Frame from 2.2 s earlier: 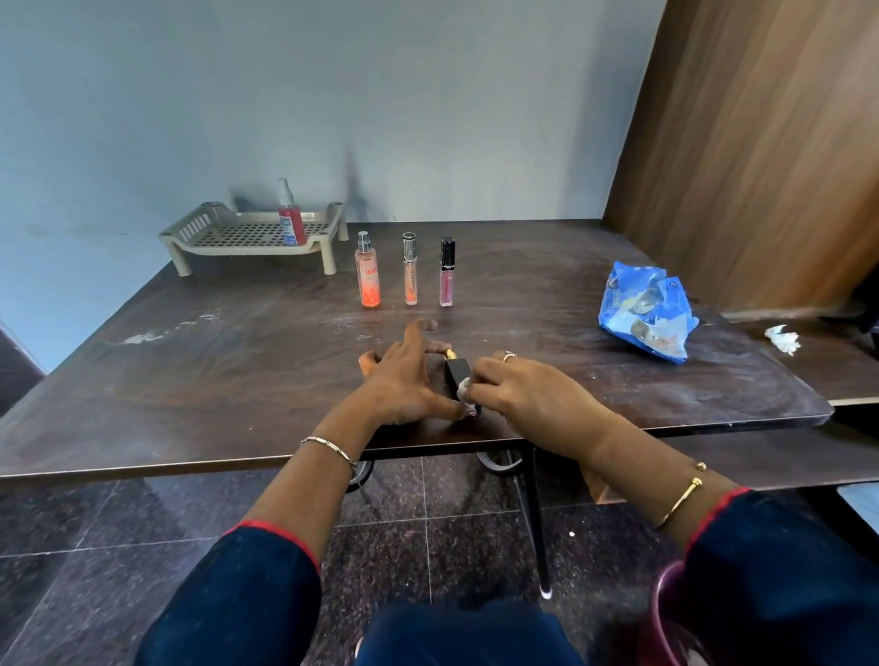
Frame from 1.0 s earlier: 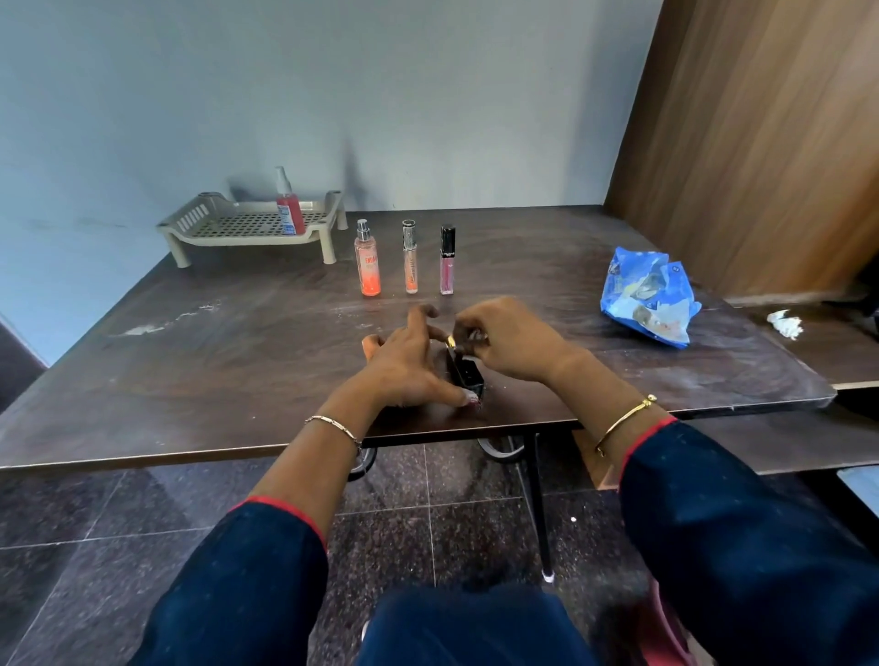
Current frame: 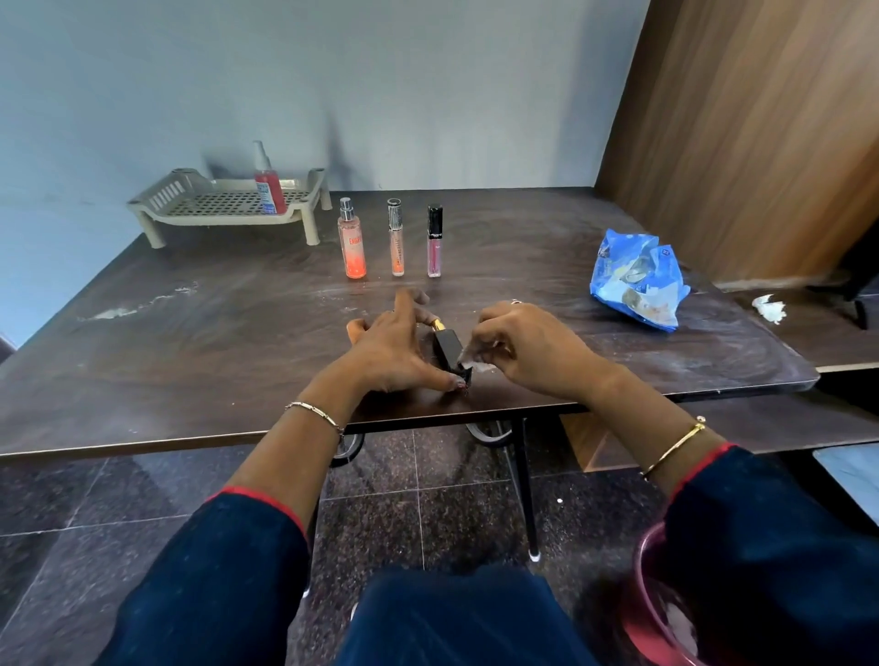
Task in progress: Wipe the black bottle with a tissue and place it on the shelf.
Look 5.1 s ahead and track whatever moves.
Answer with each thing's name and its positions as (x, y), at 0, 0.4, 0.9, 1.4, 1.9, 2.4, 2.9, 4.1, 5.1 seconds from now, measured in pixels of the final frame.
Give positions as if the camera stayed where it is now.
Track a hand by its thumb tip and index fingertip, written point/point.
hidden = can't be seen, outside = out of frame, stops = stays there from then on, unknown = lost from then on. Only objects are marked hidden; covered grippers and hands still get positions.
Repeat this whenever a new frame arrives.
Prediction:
black perfume bottle with gold top: (449, 349) (452, 358) (450, 350) (445, 334) (456, 353) (437, 337) (436, 334) stops
crumpled white tissue: (475, 363) (444, 335) (486, 366) (496, 335) (487, 335) (489, 333) (454, 313) (442, 341) (445, 328)
left hand: (464, 378)/(430, 303) (461, 379)/(432, 306) (465, 378)/(436, 298) (460, 375)/(443, 277) (465, 322)/(457, 302) (438, 308)/(438, 279) (434, 303)/(441, 283) (414, 297)/(417, 282) (426, 295)/(432, 279)
right hand: (487, 355)/(473, 359) (454, 329)/(436, 332) (491, 353)/(482, 361) (506, 334)/(491, 328) (498, 337)/(482, 331) (499, 335)/(488, 327) (466, 312)/(460, 302) (453, 345)/(441, 336) (454, 327)/(448, 325)

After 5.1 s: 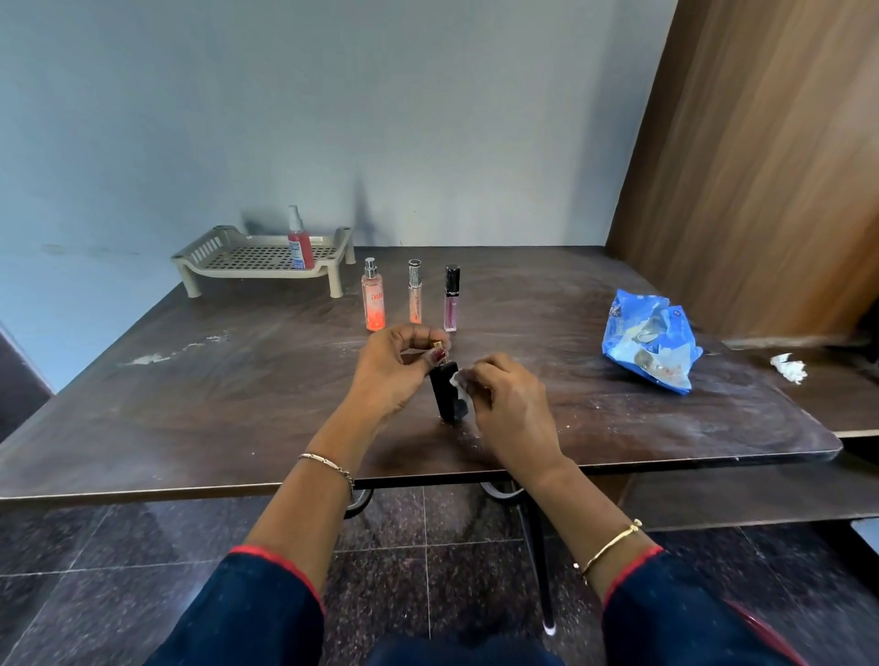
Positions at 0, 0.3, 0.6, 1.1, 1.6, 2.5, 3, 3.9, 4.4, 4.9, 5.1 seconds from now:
crumpled white tissue: (460, 384) (460, 397) (453, 369) (447, 364) (473, 399) (487, 362) (459, 421) (454, 416) (473, 389) (464, 374) (462, 380)
left hand: (442, 353)/(448, 338) (435, 354)/(442, 339) (438, 355)/(445, 341) (434, 353)/(441, 340) (430, 352)/(434, 340) (446, 358)/(456, 342) (458, 359)/(459, 344) (437, 357)/(445, 344) (450, 367)/(457, 346) (468, 404)/(461, 376) (460, 404)/(459, 377)
right hand: (468, 384)/(463, 382) (464, 399)/(459, 394) (462, 376)/(451, 362) (453, 373)/(445, 362) (479, 392)/(482, 393) (501, 366)/(490, 358) (472, 430)/(457, 424) (454, 418)/(455, 414) (472, 392)/(474, 390) (460, 364)/(450, 359) (466, 377)/(460, 370)

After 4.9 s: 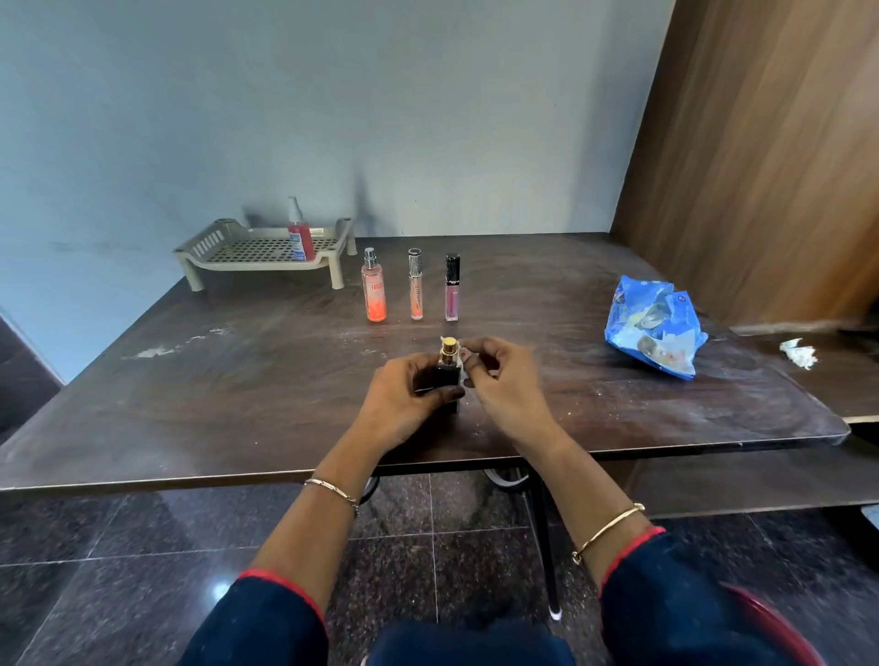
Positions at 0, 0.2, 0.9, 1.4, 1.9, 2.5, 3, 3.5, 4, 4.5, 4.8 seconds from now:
black perfume bottle with gold top: (448, 373) (445, 374) (449, 373) (448, 378) (446, 375) (426, 368) (411, 371) (409, 357) (413, 362) (411, 358) (405, 362)
crumpled white tissue: (464, 363) (461, 369) (436, 377) (437, 346) (460, 364) (453, 320) (445, 311) (407, 379) (403, 358) (444, 352) (421, 354)
left hand: (468, 392)/(461, 365) (460, 392)/(459, 366) (452, 395)/(456, 370) (465, 391)/(455, 375) (462, 392)/(456, 370) (418, 348)/(446, 339) (392, 342)/(441, 339) (401, 334)/(441, 333) (402, 335)/(439, 331) (384, 337)/(411, 338) (394, 342)/(416, 350)
right hand: (460, 353)/(450, 348) (466, 365)/(460, 359) (460, 381)/(448, 368) (448, 357)/(423, 350) (469, 370)/(464, 372) (472, 320)/(460, 303) (436, 319)/(451, 304) (431, 390)/(412, 375) (426, 359)/(413, 355) (453, 357)/(449, 346) (440, 360)/(423, 347)

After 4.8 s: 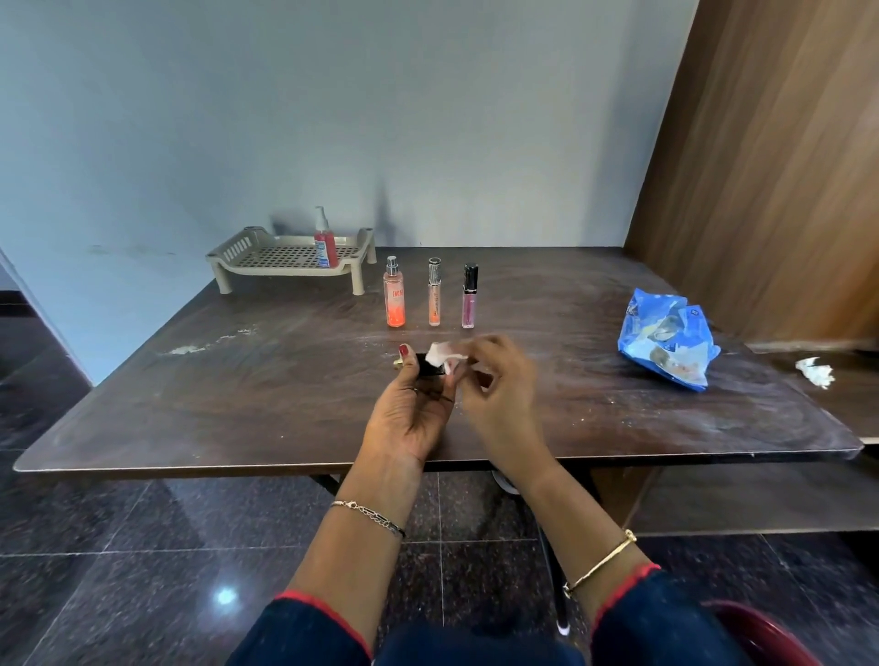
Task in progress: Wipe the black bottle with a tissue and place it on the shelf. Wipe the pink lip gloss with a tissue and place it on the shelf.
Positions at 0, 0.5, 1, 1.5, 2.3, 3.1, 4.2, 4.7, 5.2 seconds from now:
black perfume bottle with gold top: (426, 364) (433, 364) (430, 363) (419, 350) (352, 348) (270, 262) (304, 250) stops
crumpled white tissue: (442, 356) (465, 360) (456, 359) (451, 404) (406, 371) (350, 372) stops
left hand: (415, 345)/(436, 352) (417, 345)/(438, 355) (416, 346)/(437, 354) (406, 336)/(417, 345) (347, 325)/(333, 339) (281, 245)/(264, 239) (313, 239)/(302, 230) (304, 212)/(274, 193) (419, 219)/(411, 223)
right hand: (459, 362)/(445, 349) (476, 375)/(475, 368) (467, 369)/(462, 358) (463, 403)/(451, 399) (417, 361)/(401, 356) (323, 258)/(326, 268) (352, 231)/(352, 233) (368, 221)/(366, 223) (480, 237)/(476, 241)

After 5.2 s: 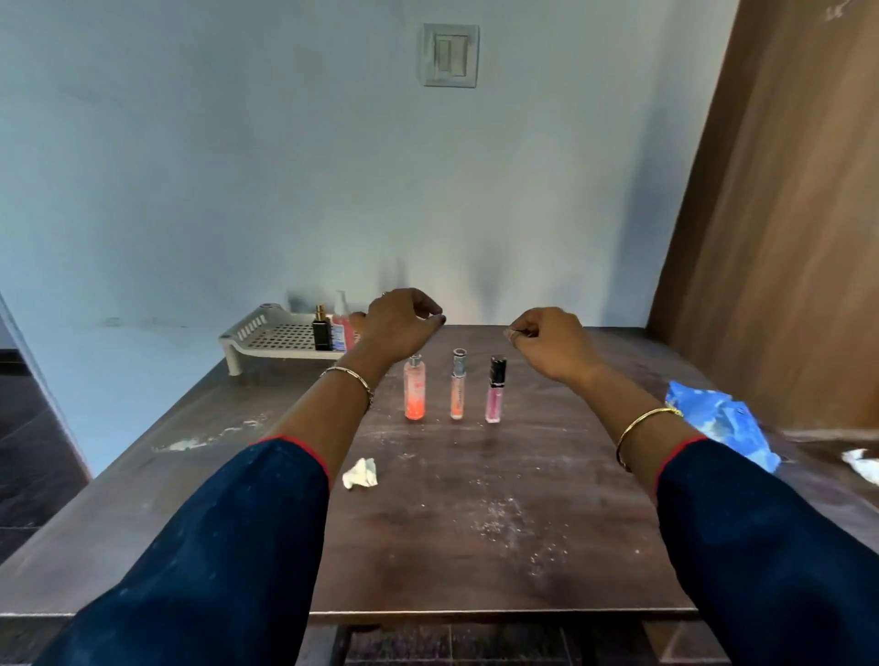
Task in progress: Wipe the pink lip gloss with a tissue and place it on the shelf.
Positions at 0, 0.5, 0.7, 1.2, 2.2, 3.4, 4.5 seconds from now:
crumpled white tissue: (360, 474) (360, 474) (360, 474) (360, 474) (361, 464) (496, 410) (472, 427)
pink lip gloss with black cap: (494, 389) (494, 389) (499, 390) (492, 389) (328, 430) (479, 470) (478, 473)
left hand: (447, 313)/(439, 317) (510, 359)/(502, 344) (511, 361)/(501, 353) (497, 346)/(485, 347) (331, 380)/(319, 387) (501, 446)/(482, 414) (490, 473)/(474, 417)
right hand: (512, 333)/(506, 335) (543, 373)/(539, 375) (542, 378)/(538, 380) (530, 382)/(525, 383) (357, 468)/(353, 460) (504, 410)/(492, 396) (488, 429)/(472, 427)

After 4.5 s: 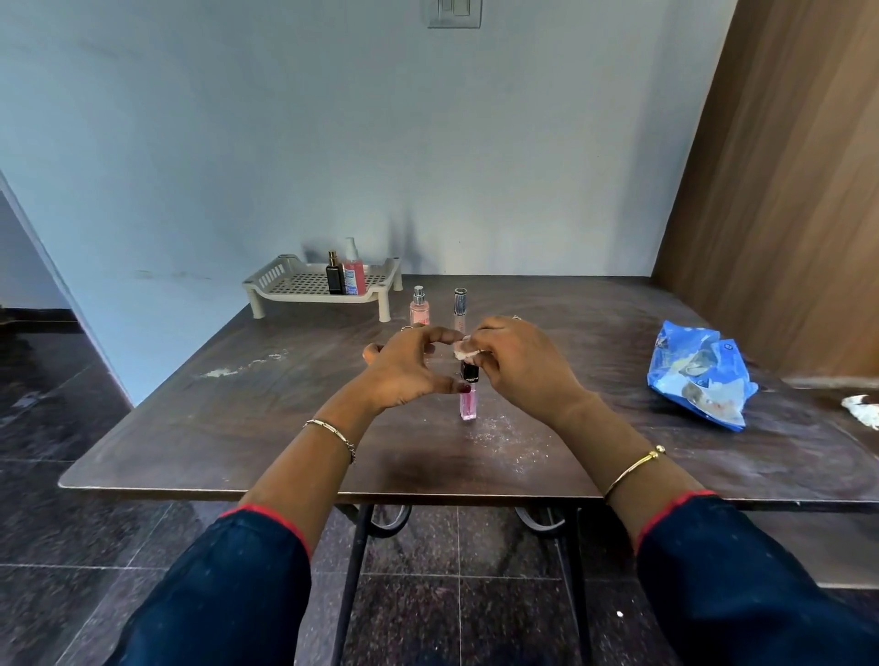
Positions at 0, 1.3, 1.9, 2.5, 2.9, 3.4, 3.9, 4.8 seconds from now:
crumpled white tissue: (466, 350) (496, 368) (465, 353) (469, 365) (470, 355) (496, 368) (467, 361) (467, 392)
left hand: (478, 384)/(467, 340) (449, 361)/(473, 325) (444, 339)/(478, 335) (440, 340)/(477, 337) (442, 343)/(474, 336) (455, 334)/(477, 340) (483, 324)/(466, 344) (488, 331)/(466, 346)
right hand: (478, 348)/(464, 347) (512, 376)/(503, 362) (493, 368)/(471, 350) (495, 374)/(473, 363) (495, 368)/(472, 361) (510, 377)/(499, 370) (481, 369)/(471, 357) (486, 410)/(470, 399)

